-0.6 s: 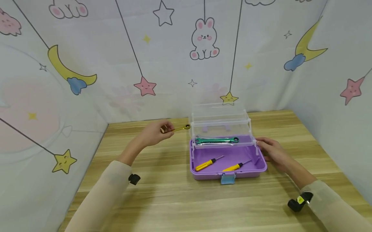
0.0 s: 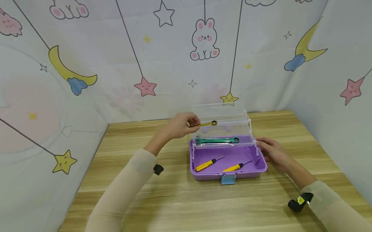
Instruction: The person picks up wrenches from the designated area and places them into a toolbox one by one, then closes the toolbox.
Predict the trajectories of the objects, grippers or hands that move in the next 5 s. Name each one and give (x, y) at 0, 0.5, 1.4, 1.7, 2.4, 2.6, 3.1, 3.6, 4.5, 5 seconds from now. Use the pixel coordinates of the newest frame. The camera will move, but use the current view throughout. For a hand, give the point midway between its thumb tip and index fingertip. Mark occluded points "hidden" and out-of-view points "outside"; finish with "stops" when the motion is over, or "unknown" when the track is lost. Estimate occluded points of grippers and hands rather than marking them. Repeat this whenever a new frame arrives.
gold wrench: (202, 124) (216, 125) (227, 132) (228, 136) (224, 139) stops
left hand: (196, 127) (209, 128) (220, 134) (222, 138) (220, 138) (219, 137) (214, 133) (193, 122) (187, 125) (189, 128)
right hand: (250, 140) (250, 140) (250, 140) (250, 140) (250, 140) (250, 140) (251, 139) (254, 131) (243, 122) (242, 125)

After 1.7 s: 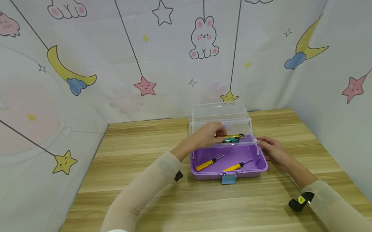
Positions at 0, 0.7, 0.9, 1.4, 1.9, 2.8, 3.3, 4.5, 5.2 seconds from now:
left hand: (222, 137) (220, 137) (219, 136) (214, 132) (193, 121) (187, 125) (189, 128) (187, 120) (185, 118)
right hand: (250, 139) (251, 139) (251, 139) (251, 138) (254, 130) (243, 121) (242, 124) (247, 115) (253, 115)

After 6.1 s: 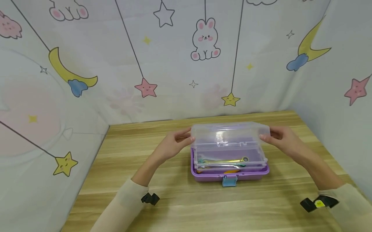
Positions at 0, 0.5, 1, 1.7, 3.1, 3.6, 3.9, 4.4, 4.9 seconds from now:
purple toolbox with clear lid: (229, 153) (227, 145) (224, 140) stops
left hand: (190, 132) (191, 135) (193, 137) (186, 123) (192, 125) stops
right hand: (257, 132) (251, 136) (246, 137) (248, 134) (226, 166) (227, 161) (225, 157) stops

